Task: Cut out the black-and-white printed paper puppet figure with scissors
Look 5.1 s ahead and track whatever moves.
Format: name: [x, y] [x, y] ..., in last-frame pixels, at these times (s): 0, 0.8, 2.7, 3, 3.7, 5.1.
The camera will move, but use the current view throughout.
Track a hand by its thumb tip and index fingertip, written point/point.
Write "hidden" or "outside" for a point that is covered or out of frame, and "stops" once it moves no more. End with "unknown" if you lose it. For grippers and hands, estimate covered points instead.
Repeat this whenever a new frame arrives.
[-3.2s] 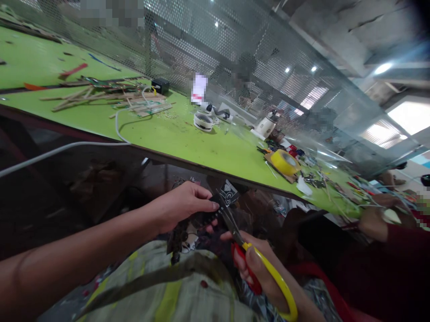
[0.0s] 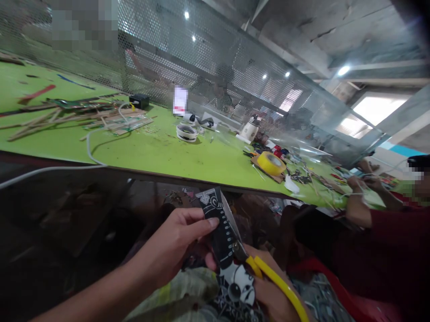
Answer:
scissors with yellow and red handles: [250, 260] hidden hidden hidden [238, 263] [259, 231]
black-and-white printed paper puppet figure: [227, 254] [228, 257] [225, 261] [225, 261] [216, 256] [212, 266]
left hand: [224, 221]/[228, 240] [225, 224]/[225, 244] [226, 228]/[223, 249] [225, 228]/[222, 249] [220, 216]/[217, 214] [226, 225]/[237, 220]

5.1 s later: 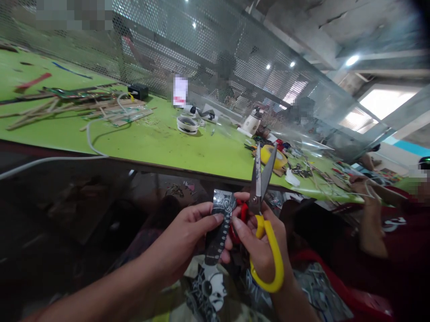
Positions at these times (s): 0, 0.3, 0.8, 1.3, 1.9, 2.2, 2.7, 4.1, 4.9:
scissors with yellow and red handles: [259, 221] [266, 221] [254, 232] [250, 256] [245, 252] [243, 253] [244, 254] [244, 250] [244, 245]
black-and-white printed paper puppet figure: [214, 252] [208, 246] [205, 227] [181, 237] [180, 240] [180, 241] [185, 242] [189, 239] [196, 228]
left hand: [227, 214]/[237, 210] [221, 208]/[229, 208] [220, 210]/[220, 215] [212, 217]/[207, 234] [217, 221]/[215, 235] [217, 220]/[215, 235] [221, 218]/[219, 234] [215, 210]/[216, 231] [217, 208]/[217, 221]
right hand: [234, 218]/[237, 199] [241, 215]/[243, 199] [239, 235]/[235, 215] [255, 290]/[218, 246] [246, 275]/[213, 241] [245, 275]/[210, 243] [244, 269]/[211, 247] [241, 266]/[215, 249] [241, 252]/[219, 241]

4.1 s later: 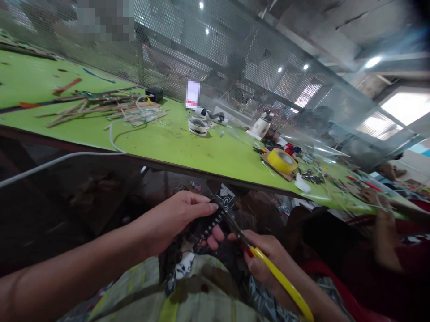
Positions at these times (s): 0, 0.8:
black-and-white printed paper puppet figure: [198, 234] [205, 224]
left hand: [223, 208]/[223, 229] [226, 207]/[225, 220]
right hand: [248, 264]/[222, 246] [248, 252]/[226, 240]

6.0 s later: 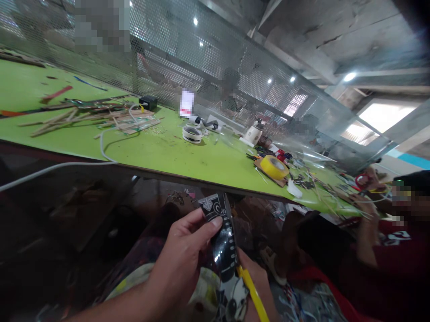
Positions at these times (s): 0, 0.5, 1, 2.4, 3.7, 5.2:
scissors with yellow and red handles: hidden [249, 250] hidden [261, 181] [238, 157] [239, 150]
black-and-white printed paper puppet figure: [226, 255] [219, 253] [211, 238] [214, 212] [217, 142] [215, 149]
left hand: [225, 215]/[227, 215] [221, 215]/[221, 206] [217, 206]/[213, 205] [188, 228]/[184, 229] [219, 149]/[224, 146] [217, 156]/[213, 150]

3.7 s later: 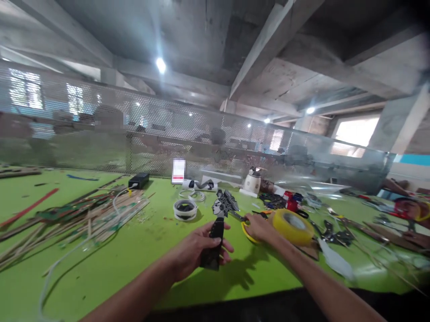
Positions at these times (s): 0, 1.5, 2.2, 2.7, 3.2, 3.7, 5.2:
scissors with yellow and red handles: [249, 225] [242, 213] stops
black-and-white printed paper puppet figure: [218, 227] [218, 225] [217, 227] [217, 233] [211, 240] [211, 239] [211, 235]
left hand: [222, 240]/[227, 228] [222, 238]/[216, 225] [218, 238]/[210, 223] [213, 239]/[214, 225] [204, 239]/[207, 239] unknown
right hand: [242, 215]/[243, 218] [221, 204]/[222, 206] [223, 204]/[223, 208] [221, 216]/[219, 208] [214, 239]/[211, 226] [214, 233]/[213, 228] [245, 193]/[250, 188]

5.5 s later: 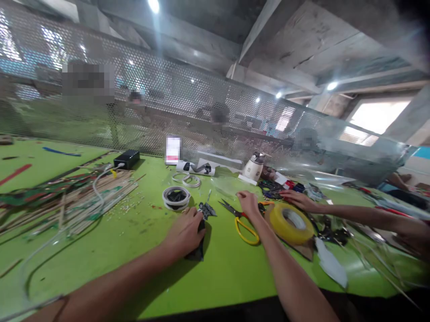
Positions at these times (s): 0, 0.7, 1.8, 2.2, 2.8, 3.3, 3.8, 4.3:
black-and-white printed paper puppet figure: [201, 228] [202, 230] [203, 230] [204, 227] [206, 219] [203, 213] [205, 207] [206, 204]
left hand: [204, 229]/[203, 223] [203, 229]/[203, 224] [203, 235]/[207, 223] [203, 234]/[204, 229] [210, 223]/[206, 228] [209, 218]/[207, 218] [207, 216]/[211, 206] [209, 219]/[212, 201]
right hand: [235, 193]/[236, 192] [226, 196]/[228, 191] [204, 210]/[203, 203] [206, 206]/[208, 206] [216, 196]/[217, 183] [212, 202]/[212, 205] [209, 200]/[209, 203] [201, 206]/[198, 205]

